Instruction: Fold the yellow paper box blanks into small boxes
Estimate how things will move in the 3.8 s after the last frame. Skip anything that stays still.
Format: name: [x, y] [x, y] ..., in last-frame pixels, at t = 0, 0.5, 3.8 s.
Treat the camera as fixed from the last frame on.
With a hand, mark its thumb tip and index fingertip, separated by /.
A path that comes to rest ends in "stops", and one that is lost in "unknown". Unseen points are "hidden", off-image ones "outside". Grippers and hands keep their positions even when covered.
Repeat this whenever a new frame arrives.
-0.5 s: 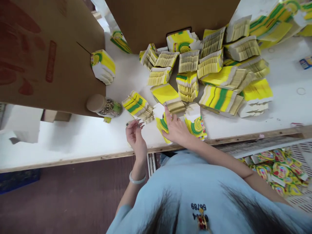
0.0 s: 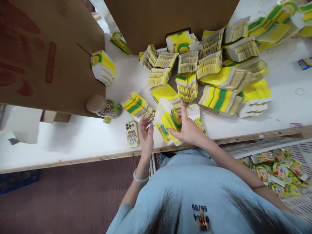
bunch of yellow box blanks: [168, 122] [189, 141] [166, 137]
left hand: [154, 125]/[151, 118] [193, 147]/[203, 141] [168, 132]/[171, 131]
right hand: [167, 131]/[177, 102] [199, 122]/[197, 101] [199, 111]/[197, 108]

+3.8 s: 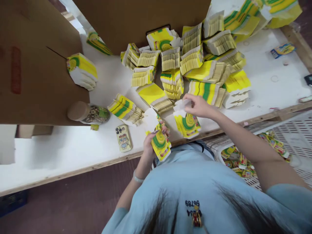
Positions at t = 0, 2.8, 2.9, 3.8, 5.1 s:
bunch of yellow box blanks: [158, 137] [179, 136] [180, 136] [177, 141] hidden
left hand: [157, 132]/[161, 131] [182, 143]/[191, 137] [182, 141]/[192, 138] unknown
right hand: [187, 108]/[184, 106] [186, 117]/[172, 107] [186, 122]/[173, 109] [185, 130]/[183, 129] [188, 118]/[194, 103]

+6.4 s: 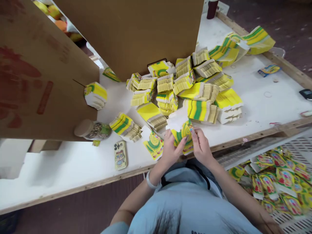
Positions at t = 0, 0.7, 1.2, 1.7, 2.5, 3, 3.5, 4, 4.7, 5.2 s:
yellow paper box blank: [180, 132] [188, 151] [186, 147] [182, 162] [190, 180] [190, 177] hidden hidden hidden hidden
yellow paper box blank: hidden hidden hidden hidden hidden hidden [177, 133] [171, 129] [189, 155] [182, 160]
left hand: [184, 139]/[183, 132] [188, 167]/[179, 136] [187, 160]/[183, 136] [184, 159]/[189, 157] [183, 175]/[183, 153] [185, 167]/[190, 158] [176, 123]/[171, 114] [167, 111]/[166, 115] [191, 184]/[183, 142] [187, 172]/[187, 151]
right hand: [193, 134]/[190, 135] [186, 156]/[181, 148] [180, 149]/[181, 134] [187, 152]/[190, 155] [194, 172]/[191, 164] [191, 178]/[186, 161] unknown

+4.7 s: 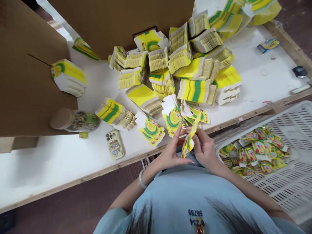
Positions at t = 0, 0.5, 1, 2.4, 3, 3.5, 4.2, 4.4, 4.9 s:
yellow paper box blank: [190, 138] [182, 143] hidden [184, 158] [182, 159] [274, 157] hidden hidden hidden
yellow paper box blank: hidden hidden hidden hidden hidden hidden [168, 109] [169, 109] [192, 121]
left hand: [194, 164]/[183, 125] [189, 155]/[186, 135] unknown

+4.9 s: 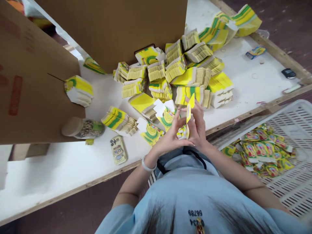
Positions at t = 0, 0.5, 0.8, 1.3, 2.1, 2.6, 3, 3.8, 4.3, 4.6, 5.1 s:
yellow paper box blank: [187, 122] [192, 125] [185, 125] [187, 144] [185, 159] [222, 148] hidden hidden hidden hidden hidden
yellow paper box blank: hidden hidden hidden hidden [167, 118] [167, 117] [165, 110] [177, 124] [179, 136] [183, 153] [184, 158]
left hand: [193, 141]/[182, 108] [193, 147]/[192, 122] [189, 139]/[191, 135] [184, 147]/[182, 131] [183, 151]/[185, 142] [162, 119]/[159, 112] [159, 102]/[151, 94] [181, 139]/[178, 119] [175, 141]/[169, 126] unknown
right hand: [191, 117]/[181, 112] [190, 122]/[179, 118] [189, 122]/[184, 119] [191, 138]/[197, 131] [186, 159]/[182, 146] [225, 143]/[220, 137] [228, 126]/[235, 112] [182, 123]/[174, 118] [182, 138]/[185, 128] [187, 148]/[183, 144] [183, 157]/[178, 144]

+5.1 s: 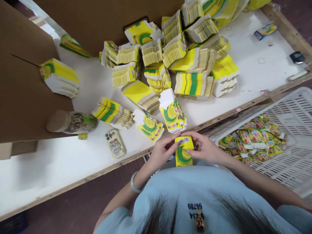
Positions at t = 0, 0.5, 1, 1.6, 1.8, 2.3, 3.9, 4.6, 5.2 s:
yellow paper box blank: [184, 151] [222, 141] hidden hidden hidden hidden hidden hidden hidden
yellow paper box blank: [171, 110] [172, 111] [171, 109] [181, 115] [191, 116] [182, 118] [188, 152] hidden hidden
yellow paper box blank: hidden hidden hidden hidden hidden hidden [172, 110] [170, 104] [193, 115]
left hand: [181, 143]/[183, 133] [167, 107]/[164, 98] [168, 94]/[164, 96] [186, 141]/[177, 99] [192, 147]/[183, 107] [183, 134]/[185, 116] [177, 139]/[182, 125] [166, 90]/[166, 90] [192, 140]/[178, 104]
right hand: [184, 151]/[179, 137] [225, 133]/[217, 127] [215, 113]/[217, 101] [184, 116]/[180, 104] [191, 120]/[180, 108] [191, 120]/[182, 116] [195, 147]/[186, 137] [199, 114]/[204, 97] [193, 117]/[179, 108]

